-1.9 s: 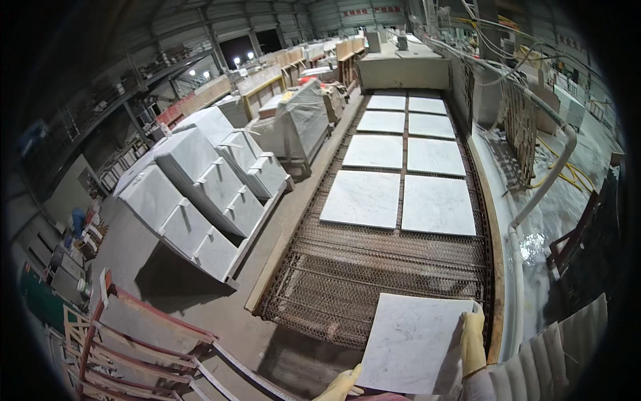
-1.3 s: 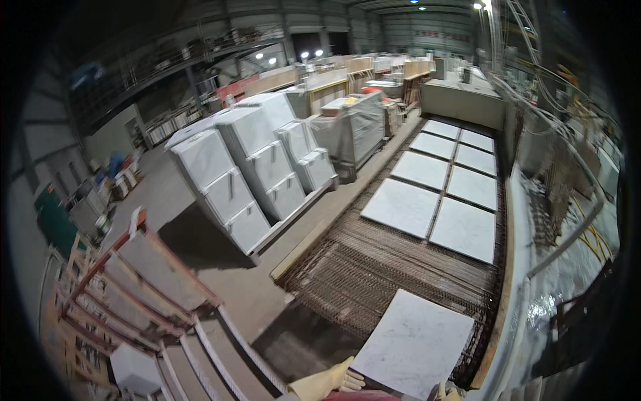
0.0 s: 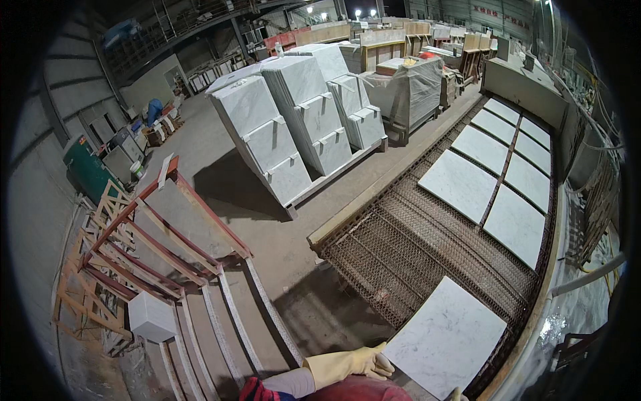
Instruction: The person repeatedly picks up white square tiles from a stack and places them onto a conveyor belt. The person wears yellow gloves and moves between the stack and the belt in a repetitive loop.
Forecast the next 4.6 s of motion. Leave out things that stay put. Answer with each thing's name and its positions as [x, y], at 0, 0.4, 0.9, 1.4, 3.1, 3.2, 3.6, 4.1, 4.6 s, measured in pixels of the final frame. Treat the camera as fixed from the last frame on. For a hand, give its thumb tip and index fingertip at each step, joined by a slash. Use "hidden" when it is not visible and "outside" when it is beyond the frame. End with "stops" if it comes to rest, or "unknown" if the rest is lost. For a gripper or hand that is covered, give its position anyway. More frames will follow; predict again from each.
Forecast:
white square marble tile: [446, 336] [454, 333] [450, 309] [423, 234] [431, 223] stops
white square marble tile: hidden hidden [494, 336] [494, 336] [464, 318] [464, 319] [467, 317] [489, 288] [496, 278]
left hand: [384, 343]/[389, 366] [390, 342]/[399, 349] [387, 325]/[394, 313] [371, 234]/[377, 236] [386, 329]/[379, 338] [389, 331]/[383, 339] [401, 327]/[403, 330] [429, 298]/[426, 305] [442, 283]/[441, 294]
right hand: [458, 382]/[452, 395] [468, 379]/[455, 387] [469, 356]/[458, 357] [448, 269]/[437, 275] [440, 378]/[429, 377] [442, 377]/[430, 376] [451, 371]/[439, 370] [481, 340]/[475, 340] [491, 328]/[481, 329]

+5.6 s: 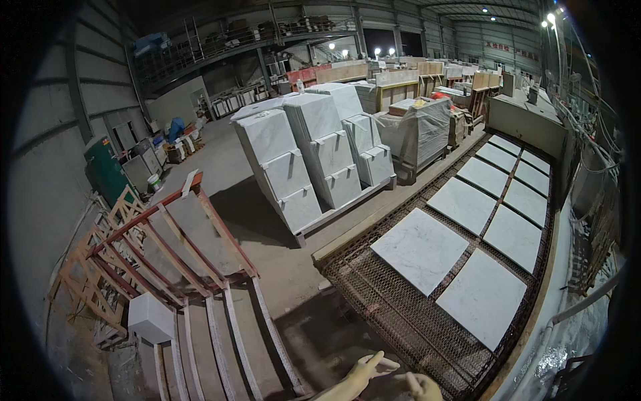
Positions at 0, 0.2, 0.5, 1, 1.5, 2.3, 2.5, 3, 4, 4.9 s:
left hand: [381, 351]/[393, 363] [387, 356]/[393, 357] [328, 376]/[335, 365] outside outside outside outside [135, 356]/[139, 358] [138, 330]/[141, 333] [136, 339]/[138, 340]
right hand: [410, 377]/[401, 379] outside outside outside outside [159, 386]/[167, 391] [161, 384]/[171, 388] [177, 374]/[184, 378] [148, 344]/[154, 349] [156, 336]/[156, 334]

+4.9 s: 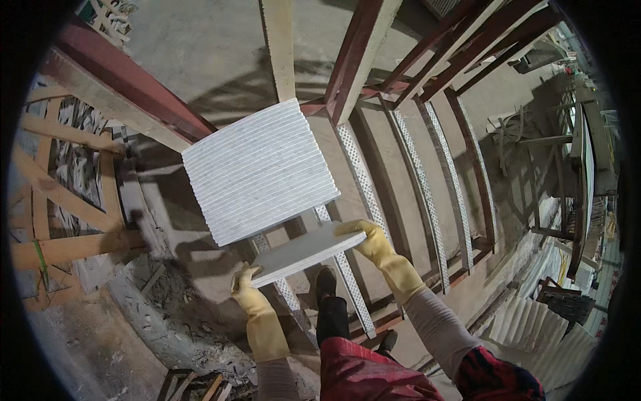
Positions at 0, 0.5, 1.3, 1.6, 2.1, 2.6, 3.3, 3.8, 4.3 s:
white square marble tile: [307, 260] [426, 350] outside [511, 383] [556, 332] [576, 286] [580, 250] [572, 243] [568, 240]
white square marble tile: [306, 253] [426, 347] [501, 400] [513, 381] [557, 330] [577, 285] hidden hidden hidden
left hand: [246, 271]/[252, 269] [391, 331]/[385, 332] [525, 381]/[517, 383] [535, 354]/[528, 357] [572, 302]/[567, 307] [584, 256]/[581, 262] [584, 222]/[580, 225] [581, 212]/[575, 216] [572, 224]/[567, 222]
right hand: [347, 239]/[341, 230] [454, 343]/[449, 343] [504, 388]/[502, 385] [511, 382]/[510, 380] [546, 350]/[546, 347] [572, 300]/[574, 297] [578, 265]/[580, 262] [572, 255]/[572, 252] [569, 251]/[568, 249]

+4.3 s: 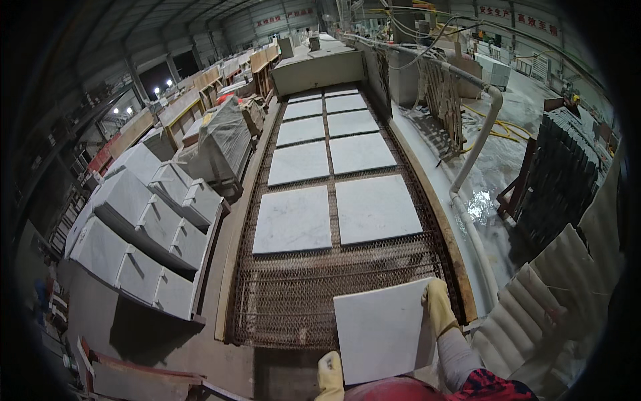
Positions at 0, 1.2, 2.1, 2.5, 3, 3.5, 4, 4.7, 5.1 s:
white square marble tile: [385, 331] [384, 323] [385, 288] [387, 287] [385, 283] [388, 283] [390, 281] [314, 291] [292, 288]
left hand: [334, 353]/[333, 354] [347, 360]/[349, 368] [348, 336]/[344, 340] [347, 336]/[339, 337] [362, 327]/[348, 316] [362, 320]/[348, 311] [332, 306]/[334, 307] [260, 312]/[268, 314] [243, 306]/[249, 311]
right hand: [430, 291]/[427, 288] [434, 341]/[435, 354] [435, 306]/[434, 322] [456, 292]/[458, 296] [424, 310]/[437, 294] [441, 294]/[445, 291] [446, 285]/[440, 292] [353, 304]/[355, 311] [322, 306]/[325, 311]

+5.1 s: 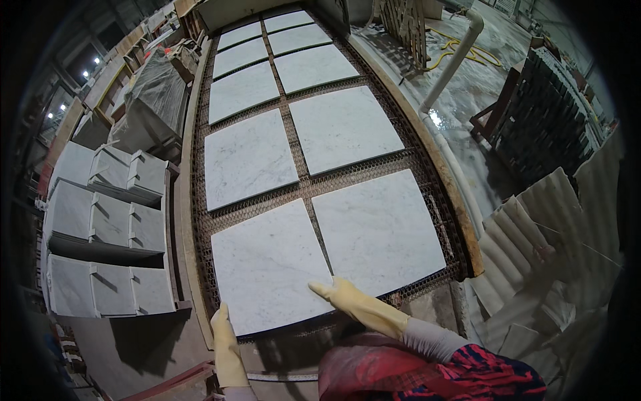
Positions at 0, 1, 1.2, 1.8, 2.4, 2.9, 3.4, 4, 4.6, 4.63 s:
left hand: [222, 302]/[231, 302] [287, 299]/[284, 290] [355, 296]/[345, 282] [357, 275]/[341, 266] [365, 271]/[349, 264] [412, 325]/[411, 319] outside outside unknown
right hand: [312, 284]/[315, 284] [333, 313]/[325, 299] [357, 263]/[353, 249] [364, 188]/[361, 170] [373, 187]/[367, 170] [356, 334]/[344, 330] outside outside unknown

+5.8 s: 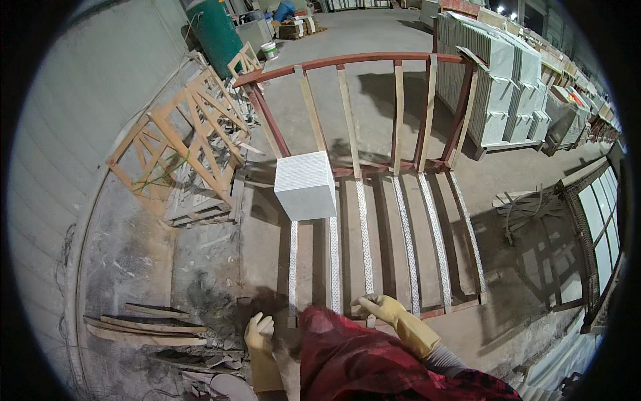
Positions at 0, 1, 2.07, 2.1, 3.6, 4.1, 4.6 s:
pair of white square marble tiles: hidden [304, 198] [307, 201] [306, 200] [314, 238] [360, 313] outside
left hand: [251, 317]/[261, 313] [280, 195]/[273, 203] [281, 202]/[278, 206] [281, 201]/[278, 205] [284, 217]/[287, 222] [350, 263]/[346, 270] [439, 360]/[426, 361]
right hand: [360, 300]/[356, 305] [343, 251]/[342, 259] [334, 205]/[343, 200] [333, 204]/[343, 199] [344, 237]/[342, 243] [390, 318]/[383, 319] outside

